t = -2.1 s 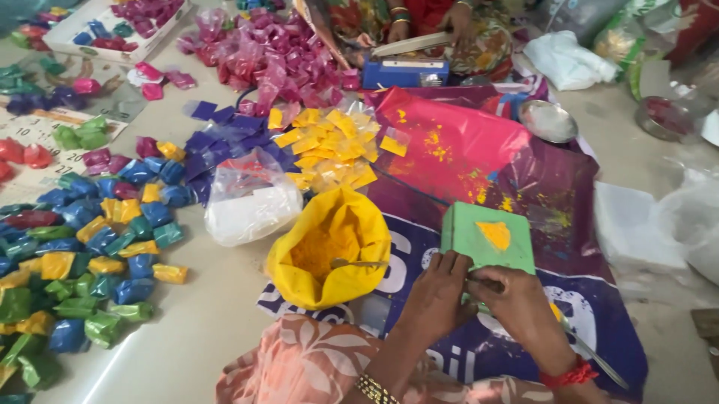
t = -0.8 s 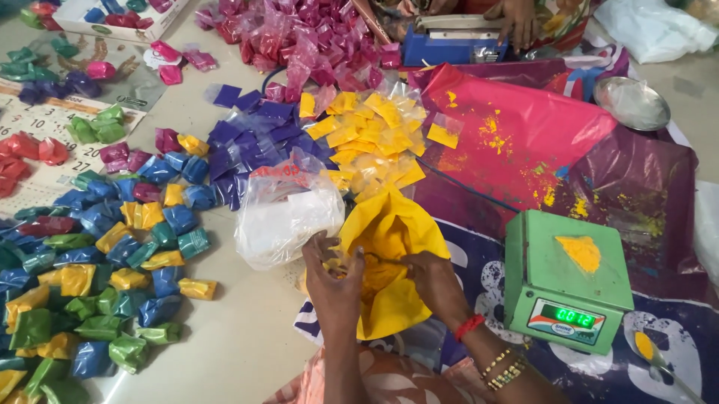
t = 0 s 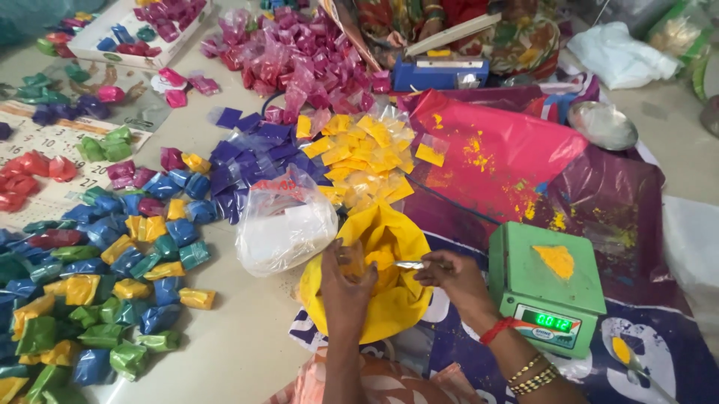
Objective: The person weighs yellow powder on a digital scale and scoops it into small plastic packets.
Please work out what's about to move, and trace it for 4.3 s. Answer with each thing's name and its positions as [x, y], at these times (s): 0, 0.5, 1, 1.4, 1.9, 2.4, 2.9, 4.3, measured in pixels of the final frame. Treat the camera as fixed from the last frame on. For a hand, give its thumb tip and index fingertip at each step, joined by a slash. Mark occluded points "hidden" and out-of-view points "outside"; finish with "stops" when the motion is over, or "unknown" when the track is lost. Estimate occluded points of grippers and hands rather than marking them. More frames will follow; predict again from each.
steel scooping spoon: [409, 265] [436, 242] [435, 241] [429, 245] [457, 260] [490, 277] [644, 330] [605, 302]
small clear packet of yellow powder: [352, 263] [383, 268] [388, 268] [390, 269] [382, 263] [357, 260] [380, 268] [383, 271]
left hand: [374, 265]/[339, 241] [402, 281]/[369, 246] [406, 282]/[378, 248] [408, 283]/[375, 246] [399, 273]/[369, 241] [383, 268]/[363, 245] [404, 271]/[379, 254] [405, 275]/[384, 259]
right hand: [428, 263]/[423, 261] [470, 233]/[462, 231] [463, 230]/[456, 228] [455, 233]/[450, 233] [424, 277]/[408, 263] [531, 294]/[518, 282] [661, 354]/[648, 338] [616, 327]/[607, 314]

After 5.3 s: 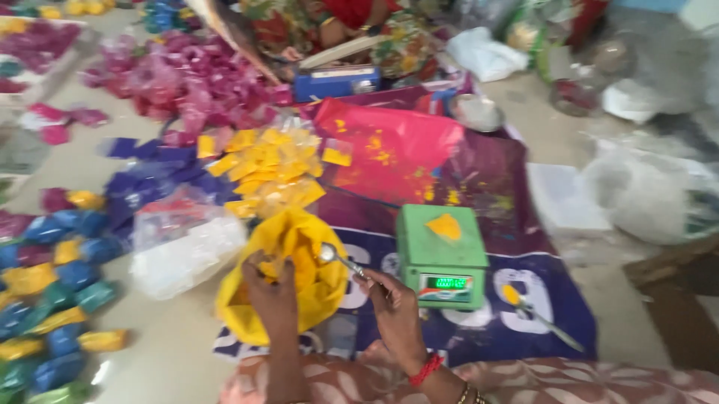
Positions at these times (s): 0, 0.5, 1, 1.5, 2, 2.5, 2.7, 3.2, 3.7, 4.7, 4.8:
steel scooping spoon: [351, 265] [327, 272] [446, 274] [480, 253] [469, 247] [466, 249] [472, 250] [434, 271] [327, 281] [321, 285] [321, 285]
small clear packet of yellow powder: [270, 267] [261, 265] [267, 265] [269, 270] [271, 267] [271, 267] [272, 265] [274, 260] [279, 262] [286, 266] [285, 265]
left hand: [288, 262]/[262, 254] [282, 257]/[256, 252] [286, 257]/[259, 253] [289, 263]/[262, 257] [291, 262]/[265, 257] [292, 262]/[264, 256] [294, 261]/[266, 255] [294, 255]/[266, 247] [299, 256]/[269, 250] [306, 263]/[278, 253] [306, 263]/[279, 254]
right hand: [370, 285]/[362, 273] [347, 287]/[339, 276] [476, 301]/[467, 284] [492, 274]/[486, 256] [480, 266]/[476, 253] [481, 263]/[474, 255] [492, 269]/[485, 262] [468, 295]/[460, 284] [346, 304]/[338, 287] [472, 335]/[469, 325] [480, 336]/[478, 326]

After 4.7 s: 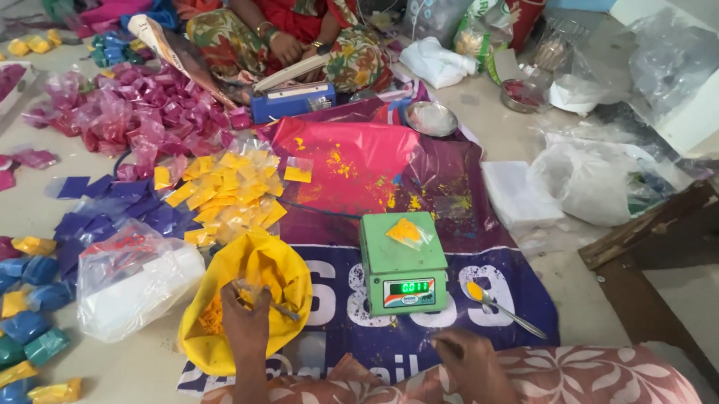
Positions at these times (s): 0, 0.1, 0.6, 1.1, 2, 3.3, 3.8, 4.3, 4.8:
steel scooping spoon: [283, 311] [283, 311] [283, 311] [283, 311] [279, 306] [414, 307] [382, 274] [352, 289] [467, 264]
small clear packet of yellow powder: [246, 294] [245, 293] [246, 294] [250, 290] [217, 291] [280, 288] [324, 292] [322, 291] [304, 291]
left hand: [267, 289]/[237, 282] [267, 289]/[238, 282] [268, 288]/[239, 281] [270, 286]/[243, 277] [234, 281]/[208, 278] [301, 283]/[278, 269] [342, 299]/[320, 272] [342, 299]/[320, 273] [326, 295]/[305, 273]
right hand: [439, 341]/[436, 332] [446, 342]/[444, 332] [484, 298]/[481, 302] [446, 285]/[440, 275] [289, 315]/[293, 304] [453, 317]/[442, 313] [418, 286]/[408, 275] [387, 313]/[375, 293] [490, 280]/[485, 272]

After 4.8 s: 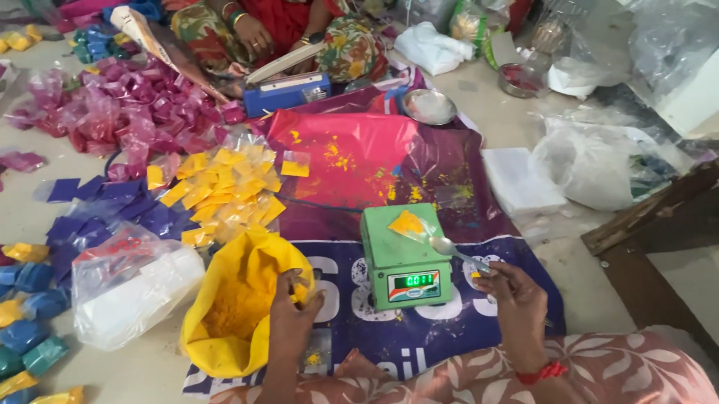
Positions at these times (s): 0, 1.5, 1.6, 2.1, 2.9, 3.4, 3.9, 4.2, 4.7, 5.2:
steel scooping spoon: [466, 258] [432, 242] [433, 243] [413, 313] [383, 341] stops
small clear packet of yellow powder: [408, 224] [408, 224] [408, 224] [408, 224] [408, 224] [394, 197] [368, 174] [353, 160] stops
small clear packet of yellow powder: [300, 292] [294, 292] [294, 292] [292, 285] [295, 283] [293, 275] [286, 274] [292, 269] [373, 242] [410, 231]
left hand: [322, 295]/[300, 274] [313, 292]/[289, 275] [313, 293]/[289, 275] [314, 284]/[288, 266] [316, 282]/[291, 264] [315, 277]/[295, 261] [311, 273]/[287, 259] [316, 280]/[293, 257] [334, 284]/[300, 262] [295, 284]/[284, 275]
right hand: [489, 273]/[485, 265] [448, 251]/[444, 245] [453, 253]/[449, 248] [450, 326]/[442, 311] [433, 248]/[439, 234] [408, 191]/[404, 188] [320, 179]/[316, 176] [295, 284]/[295, 264] [383, 238]/[379, 229] [366, 305]/[361, 288]

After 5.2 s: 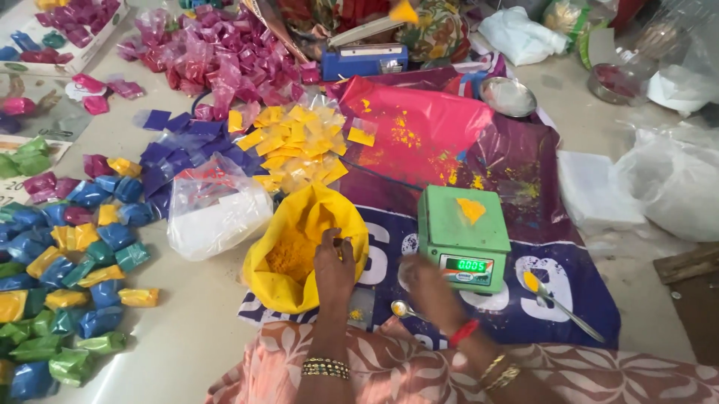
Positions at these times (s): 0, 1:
nearly empty clear plastic packet: [359, 310] [390, 271]
left hand: [347, 241]/[338, 231] [376, 263]/[380, 265]

